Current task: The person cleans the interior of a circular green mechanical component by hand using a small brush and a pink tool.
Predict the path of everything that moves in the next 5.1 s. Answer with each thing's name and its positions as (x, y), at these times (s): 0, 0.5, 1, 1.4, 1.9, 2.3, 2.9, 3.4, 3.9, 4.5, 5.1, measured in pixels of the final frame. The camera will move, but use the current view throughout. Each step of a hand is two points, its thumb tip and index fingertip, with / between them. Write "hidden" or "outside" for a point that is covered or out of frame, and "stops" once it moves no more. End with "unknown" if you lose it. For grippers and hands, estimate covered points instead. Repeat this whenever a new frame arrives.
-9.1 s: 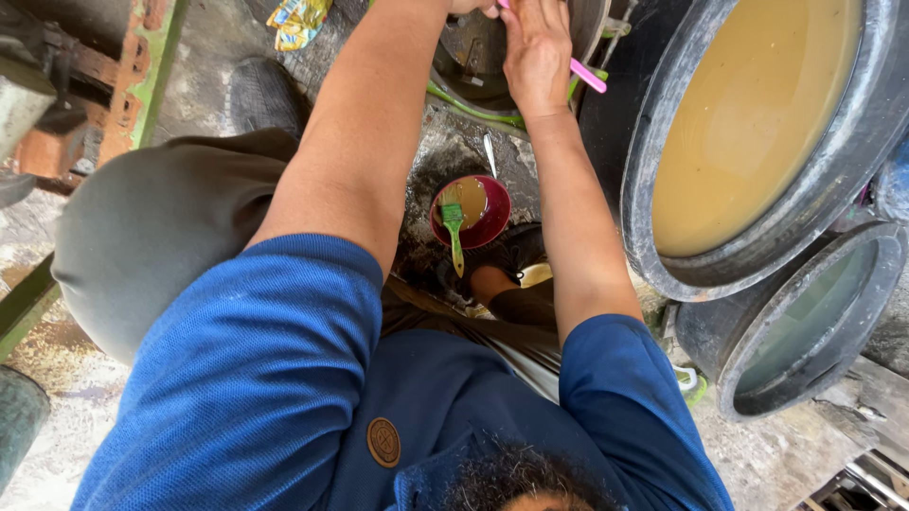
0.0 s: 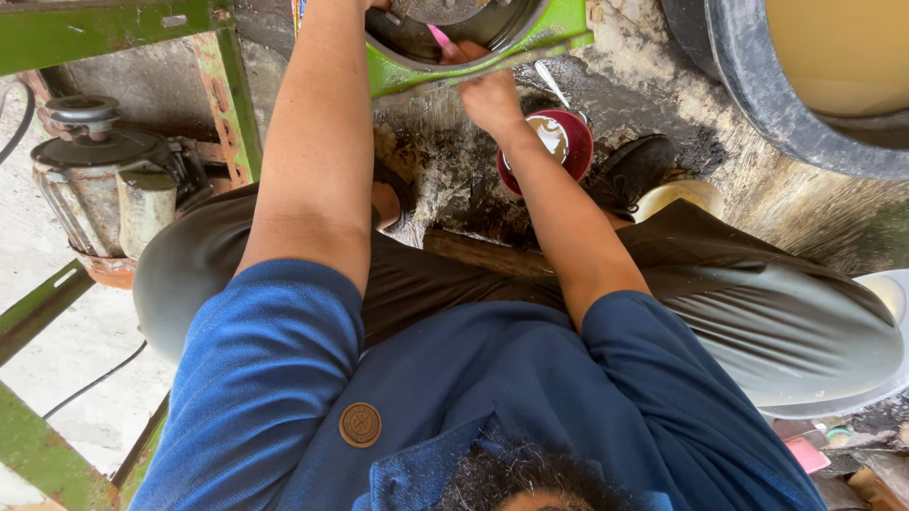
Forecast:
pink toothbrush: (446, 44) (492, 52) (471, 31) (487, 34) (506, 37) (508, 35) (516, 54) (516, 51) (509, 42) (507, 62) (505, 50)
green circular machine housing with metal rotor: (457, 17) (455, 23) (452, 29) (450, 34) (464, 38) (465, 38) (477, 30) (475, 34) stops
right hand: (456, 60)/(449, 73) (490, 96)/(489, 89) (460, 39)/(461, 18) (488, 58)/(485, 56) (514, 65)/(498, 58) (516, 66)/(506, 49) (522, 81)/(514, 59) (519, 72)/(517, 54) (517, 72)/(507, 63) (525, 74)/(512, 78) (522, 82)/(517, 84)

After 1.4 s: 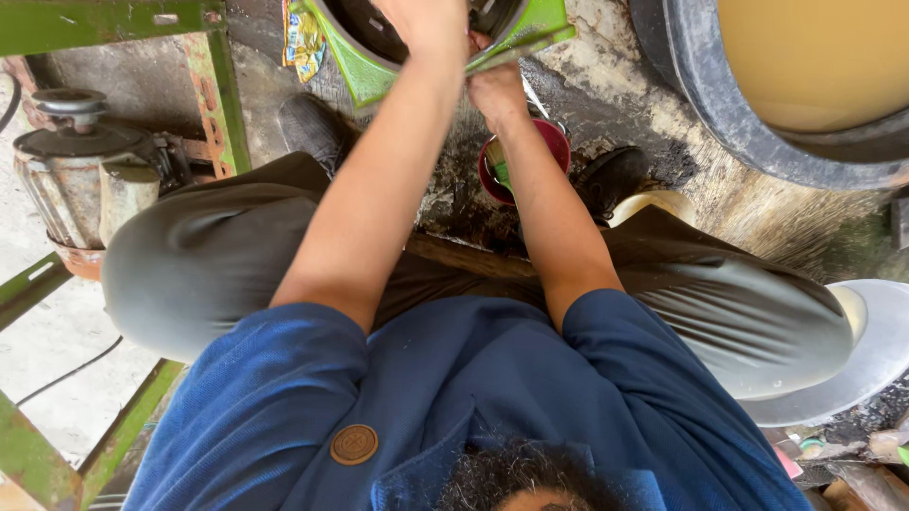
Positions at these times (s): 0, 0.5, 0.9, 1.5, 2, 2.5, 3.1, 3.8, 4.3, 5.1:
pink toothbrush: (460, 26) (480, 30) (482, 28) (490, 49) (491, 45) (482, 35) (482, 56) (480, 44) (491, 51) (492, 64)
green circular machine housing with metal rotor: (419, 20) (438, 29) (439, 30) (453, 25) (451, 28) (450, 30) (449, 32) (451, 33) (453, 33) (459, 40)
left hand: (476, 38)/(473, 51) (448, 62)/(430, 43) (418, 34)/(410, 22) (414, 7)/outside (409, 6)/outside unknown
right hand: (460, 48)/(459, 47) (488, 58)/(472, 51) (490, 59)/(480, 42) (496, 75)/(489, 53) (494, 66)/(491, 48) (491, 65)/(481, 56) (499, 68)/(487, 72) (497, 77)/(492, 79) (507, 76)/(500, 80) (506, 95)/(495, 104)

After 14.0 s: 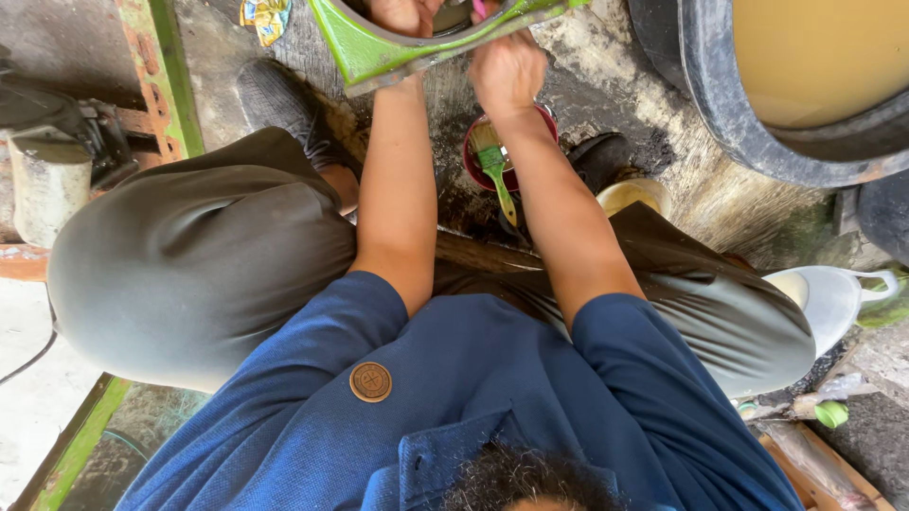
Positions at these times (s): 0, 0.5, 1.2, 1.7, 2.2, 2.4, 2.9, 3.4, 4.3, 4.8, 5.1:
pink toothbrush: (480, 10) (479, 9) (471, 16) (524, 69) (524, 63) (522, 60) (532, 37) (527, 67) (525, 105) (440, 68) (439, 42)
green circular machine housing with metal rotor: hidden (437, 7) (425, 7) (422, 12) (420, 17) (421, 20) (416, 25) (419, 37) (388, 35) (413, 5) outside
right hand: (491, 26)/(492, 27) (488, 27)/(488, 22) (477, 28)/(475, 21) (519, 87)/(524, 84) (517, 81)/(519, 79) (515, 79)/(516, 79) (520, 35)/(522, 39) (523, 79)/(523, 80) (537, 141)/(538, 145) (436, 50)/(427, 64) (434, 44)/(423, 52)

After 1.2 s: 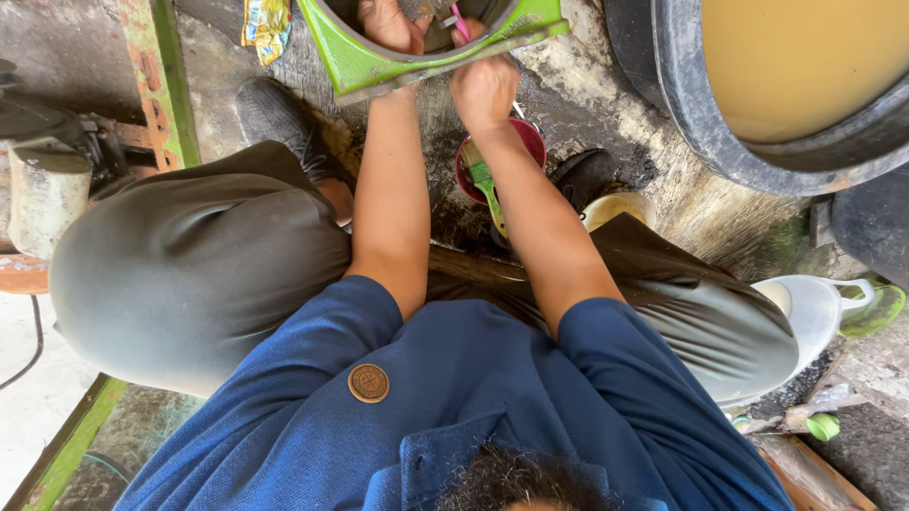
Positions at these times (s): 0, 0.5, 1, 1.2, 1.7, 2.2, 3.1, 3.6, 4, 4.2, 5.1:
pink toothbrush: (462, 27) (513, 77) (512, 71) (511, 68) (519, 46) (515, 75) (514, 110) (432, 76) (431, 52) (437, 43) (447, 15)
green circular machine housing with metal rotor: (418, 20) (415, 24) (412, 29) (414, 31) (409, 36) (413, 46) (382, 45) (405, 19) (416, 6) (416, 15) (421, 7)
right hand: (467, 38)/(466, 31) (509, 94)/(513, 91) (506, 88)/(508, 86) (504, 86)/(506, 86) (508, 44)/(511, 49) (512, 86)/(512, 88) (526, 144)/(528, 149) (428, 59)/(420, 72) (427, 53)/(416, 61) (436, 36)/(425, 39) (438, 50)/(433, 44)

